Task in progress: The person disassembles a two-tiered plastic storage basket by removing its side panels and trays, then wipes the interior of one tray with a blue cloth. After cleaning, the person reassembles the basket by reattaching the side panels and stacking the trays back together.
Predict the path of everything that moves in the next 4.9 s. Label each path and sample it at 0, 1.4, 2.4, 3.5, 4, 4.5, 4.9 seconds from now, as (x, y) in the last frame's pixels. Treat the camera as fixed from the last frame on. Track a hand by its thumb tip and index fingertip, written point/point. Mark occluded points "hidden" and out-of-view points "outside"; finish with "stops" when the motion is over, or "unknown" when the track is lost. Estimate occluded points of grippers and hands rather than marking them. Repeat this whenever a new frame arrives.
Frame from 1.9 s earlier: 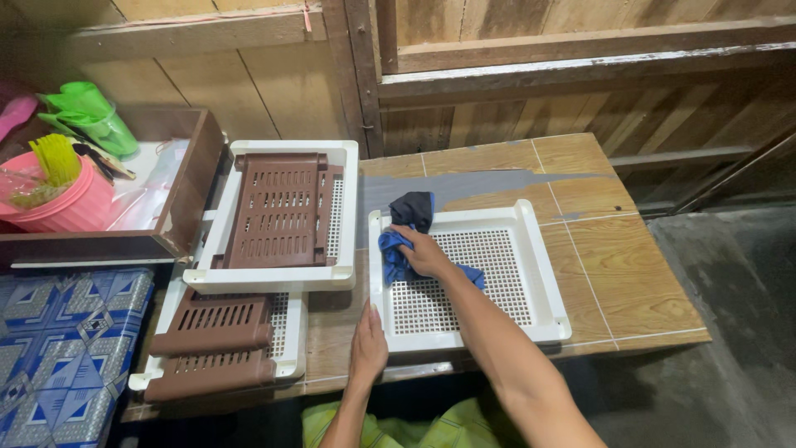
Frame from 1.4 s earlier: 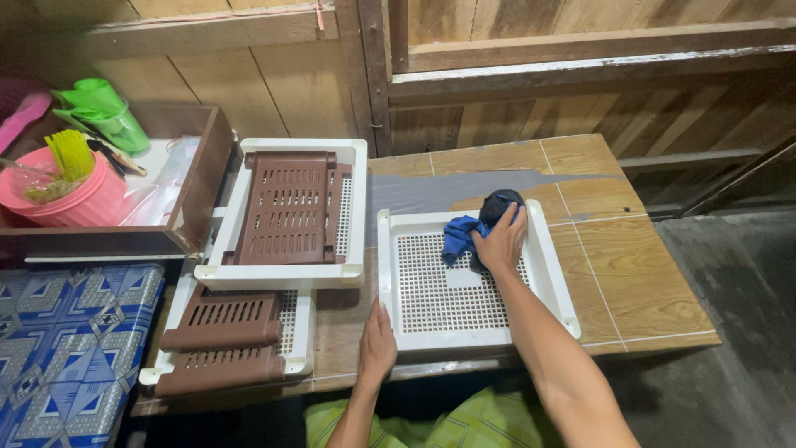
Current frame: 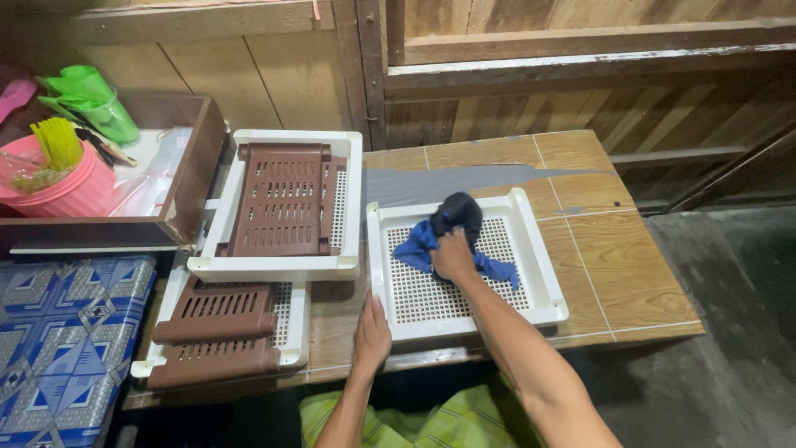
white perforated plastic tray: (460, 265) (461, 264) (458, 268) (485, 248) (461, 248) (463, 254) (471, 253)
blue and black cloth: (445, 241) (428, 294) (560, 282) (545, 303) (496, 311) (513, 306) (490, 310)
left hand: (375, 299)/(373, 286) (373, 297)/(372, 286) (377, 298)/(377, 285) (486, 301)/(432, 294) (432, 278)/(384, 263) (428, 281)/(405, 265) (424, 265)/(412, 248)
right hand: (431, 251)/(441, 242) (403, 309)/(414, 309) (555, 296)/(564, 299) (541, 301)/(573, 302) (513, 312)/(521, 311) (537, 309)/(545, 292) (505, 317)/(518, 297)

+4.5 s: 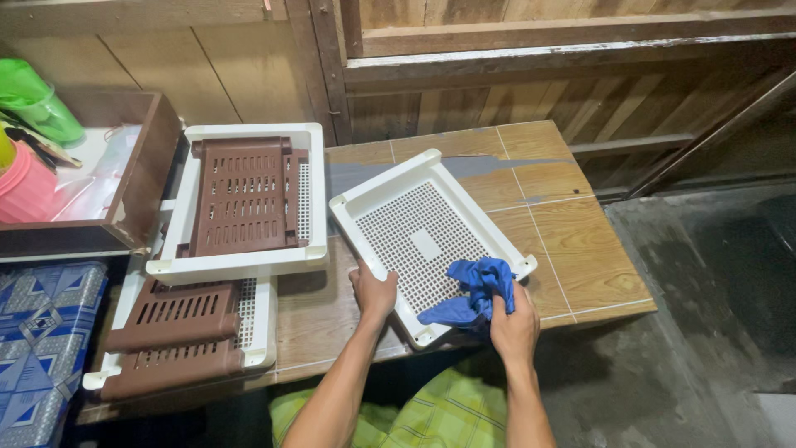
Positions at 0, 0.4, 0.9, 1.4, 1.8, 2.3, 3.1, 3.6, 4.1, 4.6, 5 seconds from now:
white perforated plastic tray: (427, 245) (434, 244) (423, 243) (413, 245) (408, 248) (408, 249) (406, 249) stops
blue and black cloth: (475, 292) (454, 299) (421, 298) (408, 319) (460, 300) (416, 323) (418, 327) (465, 288) (391, 318) (474, 266) (463, 254)
left hand: (394, 274)/(370, 259) (389, 259)/(377, 242) (377, 277)/(362, 256) (364, 277)/(358, 263) (361, 284)/(355, 271) (361, 283)/(355, 270) (361, 283)/(355, 273) (360, 285)/(356, 274) (336, 278)/(354, 287) (348, 279)/(345, 272) (349, 279)/(343, 272)
right hand: (498, 295)/(505, 278) (468, 304)/(480, 284) (442, 325)/(440, 291) (408, 337)/(402, 307) (466, 318)/(472, 291) (411, 344)/(407, 313) (388, 341)/(386, 311) (468, 305)/(480, 280) (358, 299)/(362, 295) (487, 256)/(511, 246) (463, 250)/(478, 245)

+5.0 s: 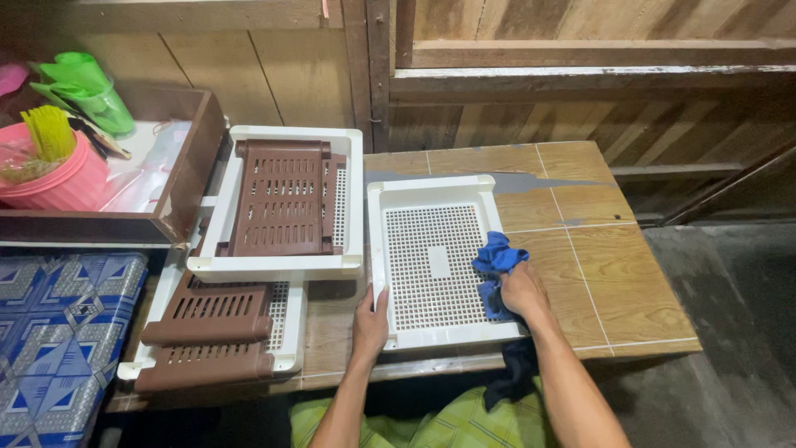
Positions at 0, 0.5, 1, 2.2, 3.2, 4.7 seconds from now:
blue and black cloth: (500, 274) (483, 229) (499, 262) (474, 326) (612, 284) (559, 293)
left hand: (385, 290)/(378, 282) (382, 290)/(376, 278) (382, 290)/(376, 281) (370, 289)/(380, 288) (394, 297)/(385, 285) (258, 214)/(238, 216)
right hand: (500, 270)/(515, 267) (484, 209)/(496, 204) (509, 272)/(517, 270) (457, 351)/(452, 316) (567, 306)/(596, 283) (477, 328)/(478, 314)

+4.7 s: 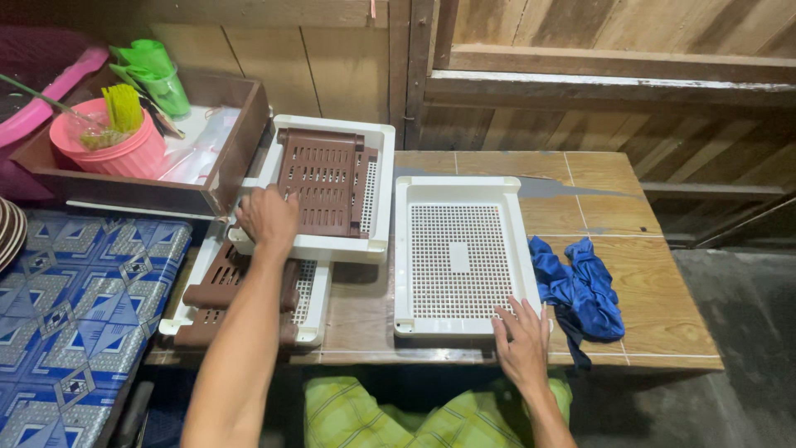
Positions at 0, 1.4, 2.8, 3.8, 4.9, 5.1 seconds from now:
white perforated plastic tray: (461, 256) (463, 254) (472, 259) (471, 258) (491, 248) (491, 248)
brown slotted side panel: (317, 182) (321, 133) (431, 279) (395, 314) (487, 302) (497, 302)
left hand: (297, 194)/(278, 194) (264, 180)/(260, 183) (426, 301)/(451, 295) (367, 332)/(404, 341) (456, 309)/(456, 296) (469, 310)/(472, 302)
right hand: (496, 320)/(497, 307) (505, 309)/(517, 285) (433, 377)/(431, 363) (481, 352)/(497, 336) (534, 309)/(513, 284) (588, 291)/(546, 273)

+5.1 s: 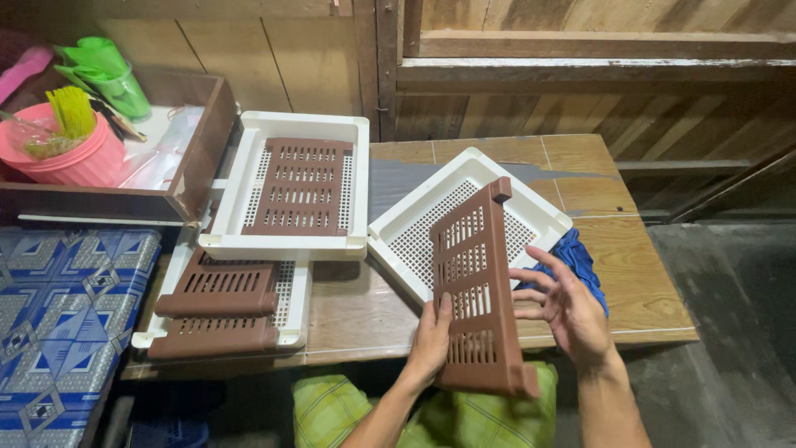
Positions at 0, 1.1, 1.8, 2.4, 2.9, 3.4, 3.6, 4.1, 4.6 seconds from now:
white perforated plastic tray: (463, 234) (457, 246) (462, 234) (462, 234) (462, 234) (463, 241) (460, 246) (455, 255) (455, 254)
blue and black cloth: (572, 268) (572, 268) (572, 268) (577, 282) (629, 298) stops
brown slotted side panel: (475, 289) (547, 255) (474, 260) (429, 244) (483, 270) (605, 203) (585, 199) (569, 212) (571, 212)
left hand: (447, 299)/(450, 290) (411, 285)/(387, 252) (433, 321)/(419, 285) (386, 309)/(385, 297) (406, 300)/(406, 287) (428, 302)/(376, 270) (397, 301)/(375, 269) (383, 301)/(366, 270) (384, 302)/(369, 271)
right hand: (561, 272)/(520, 256) (568, 259)/(614, 217) (487, 284)/(513, 240) (584, 296)/(614, 276) (613, 321)/(584, 256) (639, 263)/(660, 250) (612, 247)/(634, 237) (589, 268)/(608, 263) (588, 271)/(599, 268)

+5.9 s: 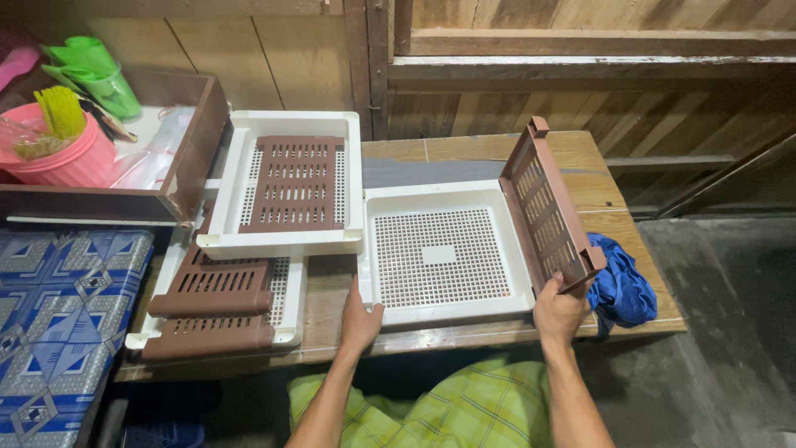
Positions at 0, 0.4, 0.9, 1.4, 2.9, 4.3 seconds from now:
brown slotted side panel: (295, 183) (295, 183) (283, 183) (282, 180) (277, 142) (388, 234)
left hand: (378, 303)/(361, 272) (380, 295)/(365, 276) (352, 289)/(343, 273) (288, 233)/(295, 239) (270, 230)/(277, 246) (273, 254)/(288, 266)
right hand: (559, 273)/(573, 265) (518, 304)/(564, 301) (280, 209)/(330, 187) (295, 213)/(333, 191) (296, 166)/(322, 161) (438, 276)/(431, 259)

